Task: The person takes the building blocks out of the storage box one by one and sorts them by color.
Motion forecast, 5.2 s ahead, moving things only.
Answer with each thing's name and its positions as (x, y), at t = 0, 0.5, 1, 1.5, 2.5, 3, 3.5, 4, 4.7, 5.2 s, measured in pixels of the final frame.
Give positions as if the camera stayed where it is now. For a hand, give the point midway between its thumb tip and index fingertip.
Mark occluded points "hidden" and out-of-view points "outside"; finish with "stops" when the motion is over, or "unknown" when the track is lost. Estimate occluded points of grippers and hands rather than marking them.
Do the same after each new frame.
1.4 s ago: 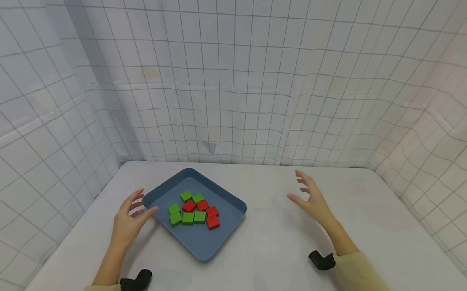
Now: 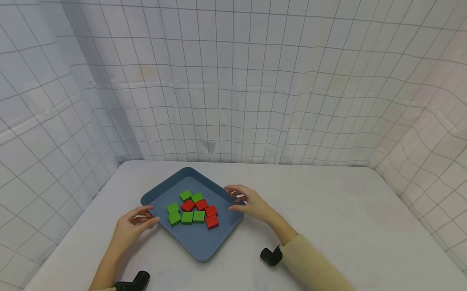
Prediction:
red square block: (211, 212) (211, 212) (211, 212) (211, 212) (211, 212) (212, 208) (223, 200) (241, 196) (265, 195) (269, 198)
right hand: (219, 199) (210, 202) (207, 206) (206, 210) (207, 210) (208, 208) (219, 201) (237, 196) (260, 196) (264, 199)

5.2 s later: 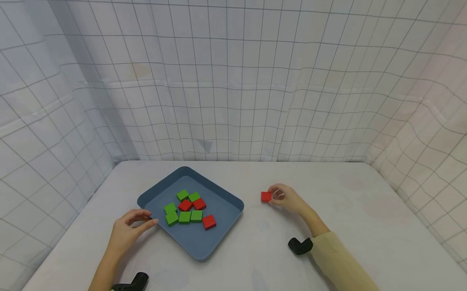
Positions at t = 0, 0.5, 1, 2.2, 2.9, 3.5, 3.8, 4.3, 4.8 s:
right hand: (261, 198) (262, 199) (262, 199) (240, 188) (212, 203) (205, 214) (203, 219) stops

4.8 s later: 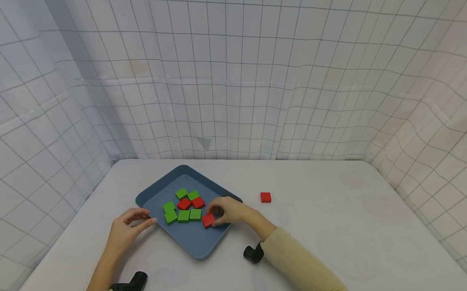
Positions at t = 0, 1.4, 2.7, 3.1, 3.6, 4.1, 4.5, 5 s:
red square block: (208, 220) (246, 199) (279, 196) stops
right hand: (203, 220) (241, 199) (273, 196) (272, 197) (271, 197) (271, 194) (255, 186) (227, 189)

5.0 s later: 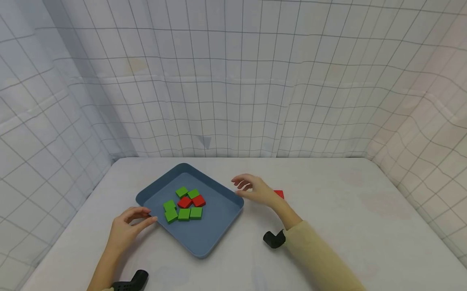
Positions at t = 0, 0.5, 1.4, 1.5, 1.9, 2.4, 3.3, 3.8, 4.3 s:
red square block: (199, 200) (199, 200) (199, 200) (199, 200) (199, 200) (198, 202) (199, 201) (202, 199) (217, 195)
right hand: (227, 187) (211, 192) (197, 199) (197, 200) (195, 200) (194, 202) (195, 201) (197, 199) (213, 196)

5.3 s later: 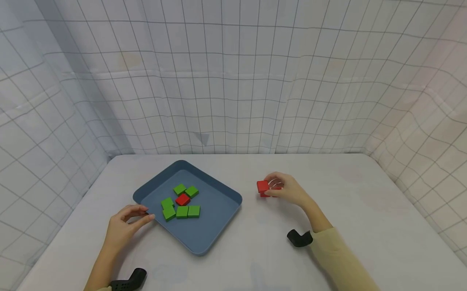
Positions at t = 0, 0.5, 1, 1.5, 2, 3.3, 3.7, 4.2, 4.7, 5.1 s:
red square block: (262, 186) (283, 187) (290, 189) stops
right hand: (258, 187) (277, 188) (285, 190) (283, 192) (284, 193) (233, 180) (209, 186) (190, 194) (181, 198) (178, 197)

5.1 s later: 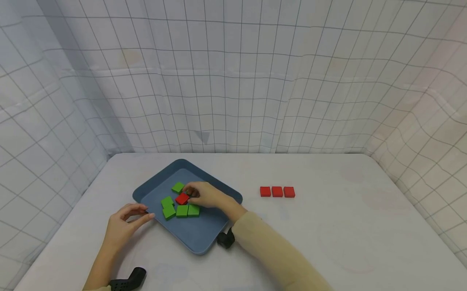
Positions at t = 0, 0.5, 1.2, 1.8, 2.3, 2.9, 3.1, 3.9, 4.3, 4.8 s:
red square block: (182, 199) (182, 198) (181, 199) (182, 198) (186, 194) (204, 191) (215, 188) (259, 183) (276, 181) (295, 181)
right hand: (178, 196) (177, 197) (178, 198) (178, 198) (182, 194) (200, 191) (211, 189) (254, 185) (272, 184) (289, 183)

